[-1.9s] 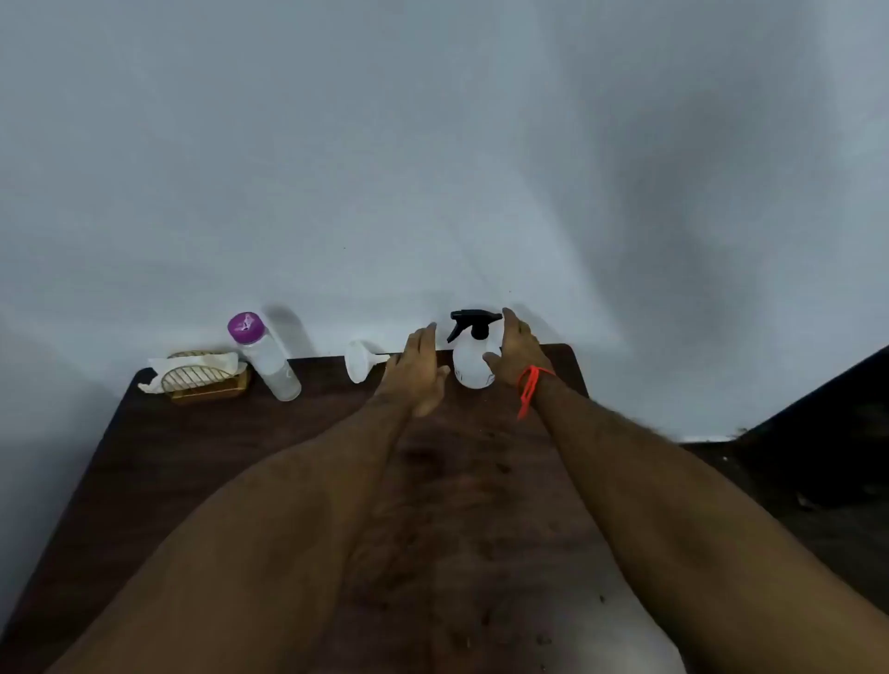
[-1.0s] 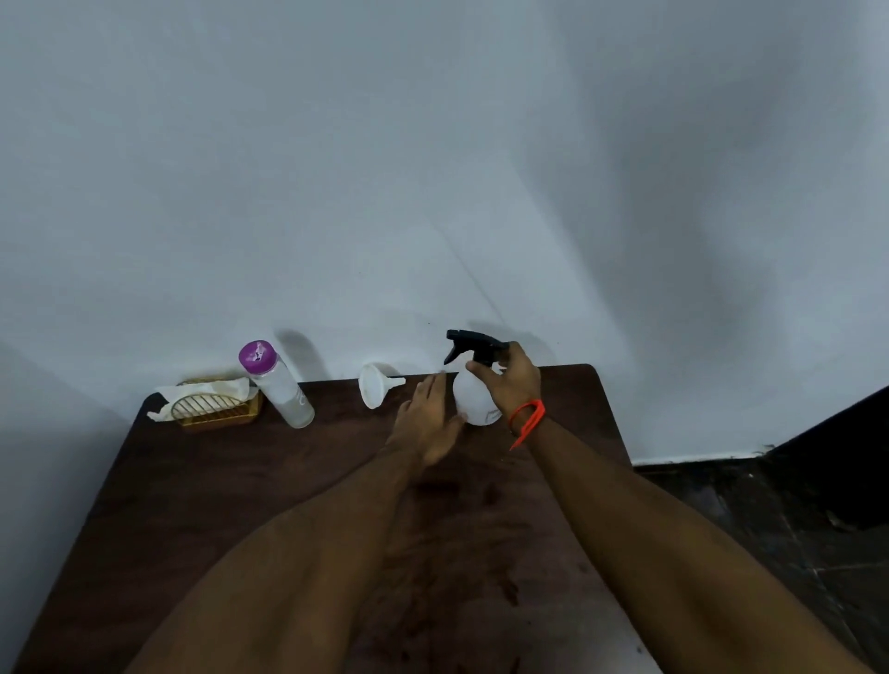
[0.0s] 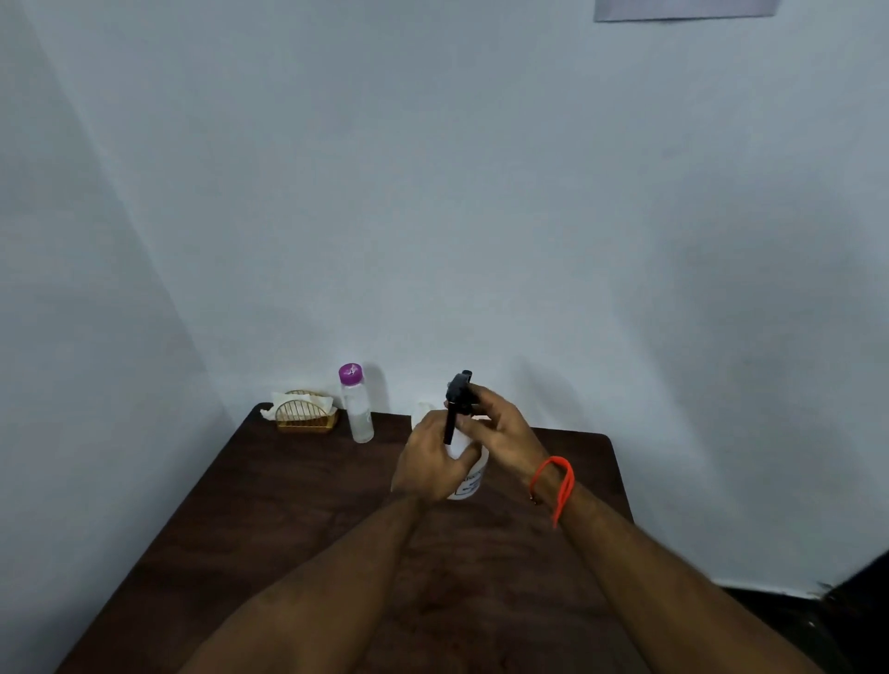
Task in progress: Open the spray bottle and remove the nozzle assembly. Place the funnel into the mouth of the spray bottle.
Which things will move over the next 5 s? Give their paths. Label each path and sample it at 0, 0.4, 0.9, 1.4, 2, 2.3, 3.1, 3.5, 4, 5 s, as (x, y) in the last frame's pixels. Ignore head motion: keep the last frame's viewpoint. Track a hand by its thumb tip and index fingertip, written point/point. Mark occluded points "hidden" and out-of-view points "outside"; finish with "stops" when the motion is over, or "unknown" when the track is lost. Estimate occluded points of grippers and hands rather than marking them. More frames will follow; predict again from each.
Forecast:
white spray bottle body: (465, 463) (468, 471) (466, 478) (465, 510) (452, 516) (447, 512) (451, 569) (453, 576) (464, 562) (464, 562)
black spray nozzle with tube: (460, 396) (474, 404) (488, 442) (502, 443) (551, 412) (573, 412) (560, 546) (548, 553) (553, 552) (546, 569)
left hand: (478, 440)/(467, 415) (482, 456)/(464, 445) (483, 474)/(467, 450) (483, 504)/(469, 478) (473, 505)/(453, 474) (462, 496)/(443, 475) (470, 552)/(449, 530) (468, 558)/(450, 531) (476, 564)/(440, 516) (433, 563)/(407, 517)
right hand: (455, 416)/(450, 388) (467, 424)/(461, 401) (470, 412)/(483, 438) (517, 450)/(481, 449) (560, 416)/(531, 403) (577, 417)/(556, 398) (562, 559)/(567, 530) (550, 554)/(558, 532) (549, 552)/(555, 531) (480, 465)/(473, 443)

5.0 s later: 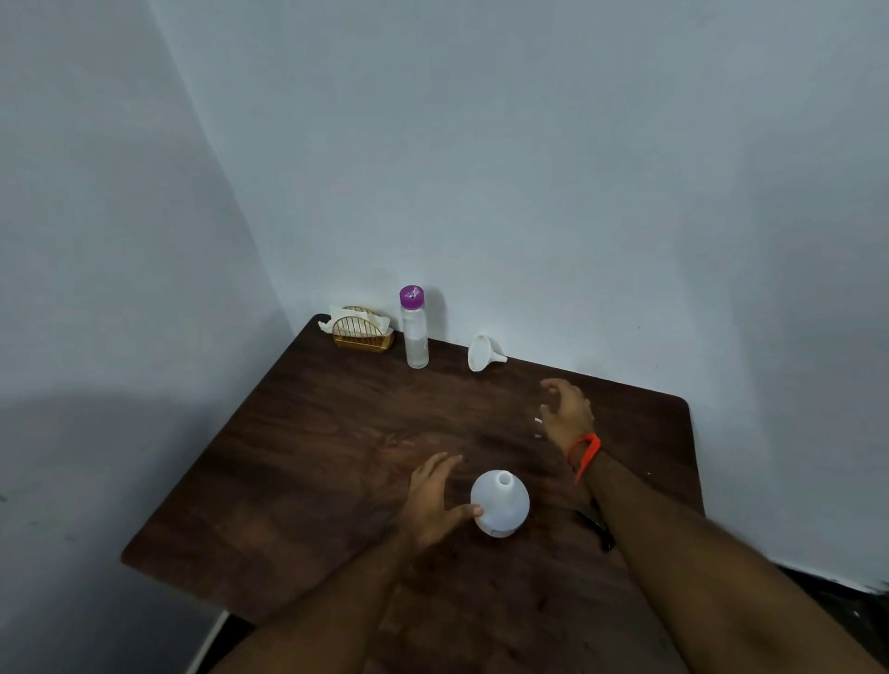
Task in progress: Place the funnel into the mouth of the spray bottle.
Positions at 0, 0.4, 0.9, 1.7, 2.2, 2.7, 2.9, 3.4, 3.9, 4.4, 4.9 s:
white funnel: (483, 353) (483, 353) (481, 352) (482, 342) (524, 383) (530, 443) (526, 444) (522, 462) stops
left hand: (483, 505)/(459, 454) (517, 504)/(506, 465) (491, 443)/(478, 429) (487, 439)/(476, 421) (512, 489)/(498, 465) (520, 500)/(503, 471) (519, 499)/(499, 470) (518, 500)/(498, 469) (520, 508)/(484, 462) (485, 493)/(462, 449) (502, 501)/(488, 453)
right hand: (543, 414)/(538, 389) (505, 383)/(506, 363) (488, 376)/(486, 355) (487, 357)/(494, 345) (533, 410)/(535, 402) (543, 480)/(541, 464) (542, 481)/(541, 465) (535, 496)/(536, 481) (533, 483)/(542, 438) (493, 342)/(488, 328) (439, 345)/(452, 313)

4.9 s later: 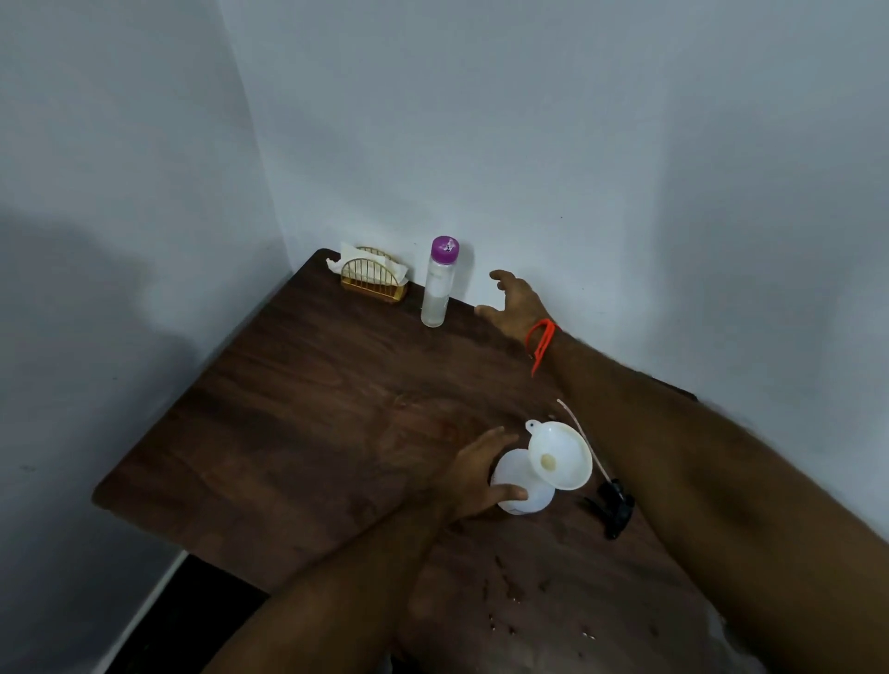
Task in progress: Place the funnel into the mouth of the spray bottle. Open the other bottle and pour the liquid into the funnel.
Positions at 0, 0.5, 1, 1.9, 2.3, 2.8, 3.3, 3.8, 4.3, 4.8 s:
tall clear bottle: (438, 290) (438, 290) (437, 287) (486, 311) (504, 337) (510, 333) (530, 352) (516, 352) (478, 369) (475, 409)
purple bottle cap: (444, 250) (444, 250) (445, 252) (509, 265) (549, 288) (558, 279) (596, 312) (653, 278) (598, 537) (601, 562)
left hand: (530, 489)/(513, 435) (454, 376)/(449, 346) (416, 315)/(403, 287) (512, 326)/(478, 293) (526, 362)/(514, 323) (538, 354)/(519, 323) (553, 377)/(545, 340) (534, 379)/(526, 348) (510, 396)/(480, 363) (515, 437)/(473, 399)
right hand: (476, 311)/(493, 277) (447, 292)/(463, 262) (426, 278)/(449, 257) (472, 276)/(497, 258) (520, 314)/(524, 271) (555, 303)/(536, 254) (568, 338)/(556, 281) (630, 304)/(626, 270) (577, 546)/(599, 540) (596, 550)/(607, 541)

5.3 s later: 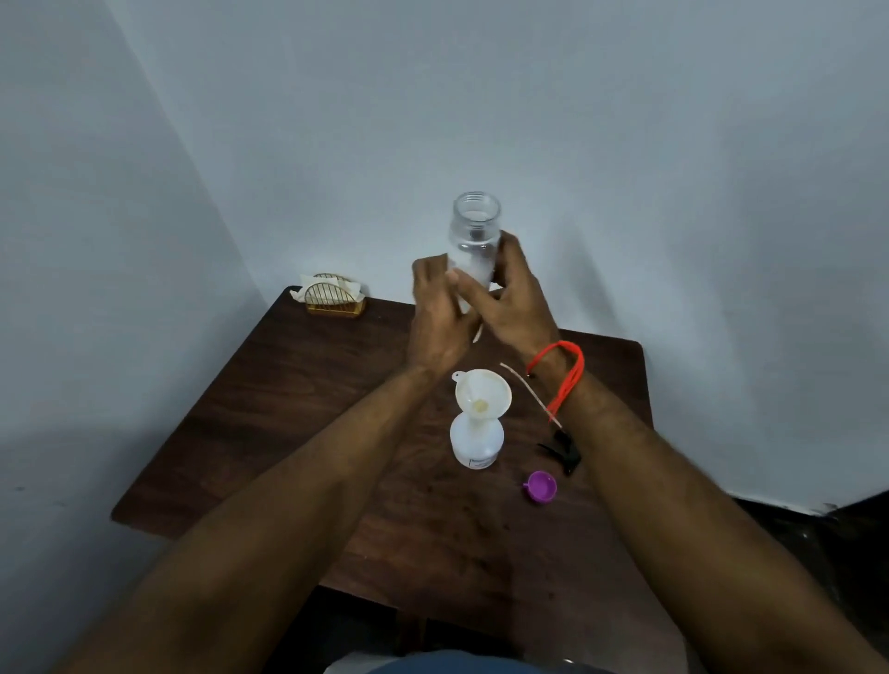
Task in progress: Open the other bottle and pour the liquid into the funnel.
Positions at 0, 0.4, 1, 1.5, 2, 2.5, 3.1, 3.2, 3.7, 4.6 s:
tall clear bottle: (472, 261) (558, 265) (556, 398) (549, 404) (552, 401) (553, 400) (555, 397) stops
left hand: (488, 296)/(462, 272) (496, 318)/(471, 266) (504, 423)/(463, 357) (498, 418)/(470, 372) stops
right hand: (452, 275)/(474, 242) (534, 265)/(563, 233) (534, 411)/(540, 359) (530, 419)/(520, 371) (536, 417)/(522, 370) (533, 415)/(521, 368) (536, 414)/(524, 367) stops

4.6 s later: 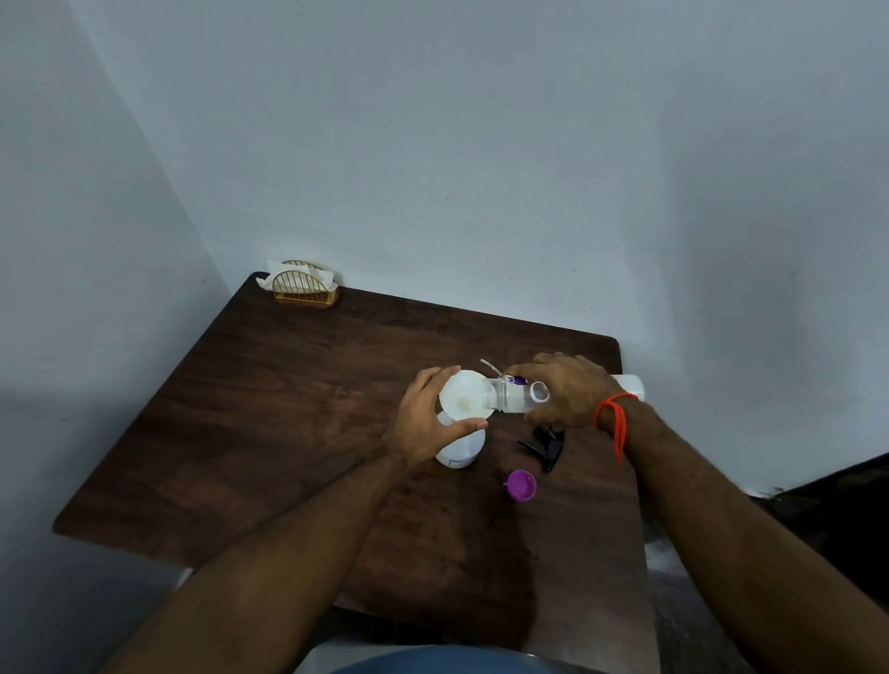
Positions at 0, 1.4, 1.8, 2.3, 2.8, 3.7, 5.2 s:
tall clear bottle: (545, 395) (545, 382) (549, 374) (553, 363) (554, 360) (544, 381) (547, 375)
left hand: (484, 419)/(456, 368) (484, 420)/(456, 368) (484, 421)/(456, 368) (487, 421)/(453, 363) (485, 429)/(437, 361) stops
right hand: (526, 413)/(509, 366) (523, 403)/(509, 372) (547, 403)/(533, 379) (521, 390)/(496, 356) (523, 385)/(502, 347) (504, 401)/(488, 355) (506, 394)/(491, 352)

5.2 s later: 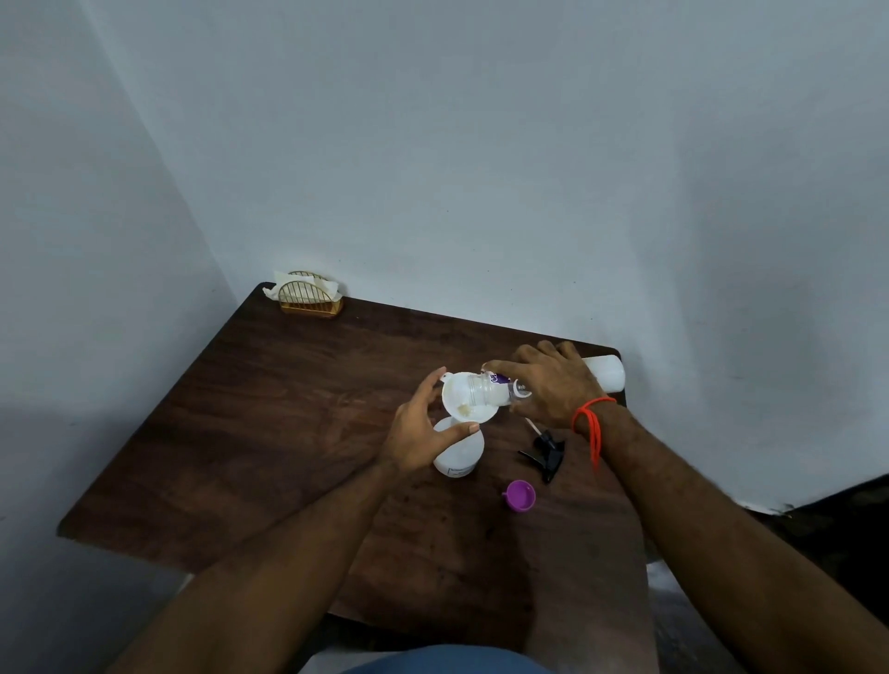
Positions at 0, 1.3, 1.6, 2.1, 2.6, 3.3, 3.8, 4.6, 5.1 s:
white funnel: (469, 397) (467, 394) (470, 401) (468, 404) (466, 404) (464, 388) (465, 394) (439, 358) (366, 334)
tall clear bottle: (545, 384) (536, 387) (538, 389) (532, 350) (532, 348) (543, 407) (546, 416) (545, 362) (446, 320)
left hand: (477, 425)/(442, 369) (476, 423)/(440, 367) (479, 431)/(445, 370) (476, 433)/(445, 376) (473, 433)/(442, 375) (474, 418)/(437, 363) (474, 422)/(436, 368) (447, 381)/(413, 347) (377, 347)/(345, 332)
right hand: (504, 403)/(489, 360) (505, 403)/(501, 353) (509, 403)/(503, 352) (507, 386)/(481, 371) (502, 376)/(479, 361) (522, 416)/(533, 370) (526, 424)/(541, 379) (525, 365)/(550, 336) (438, 326)/(454, 297)

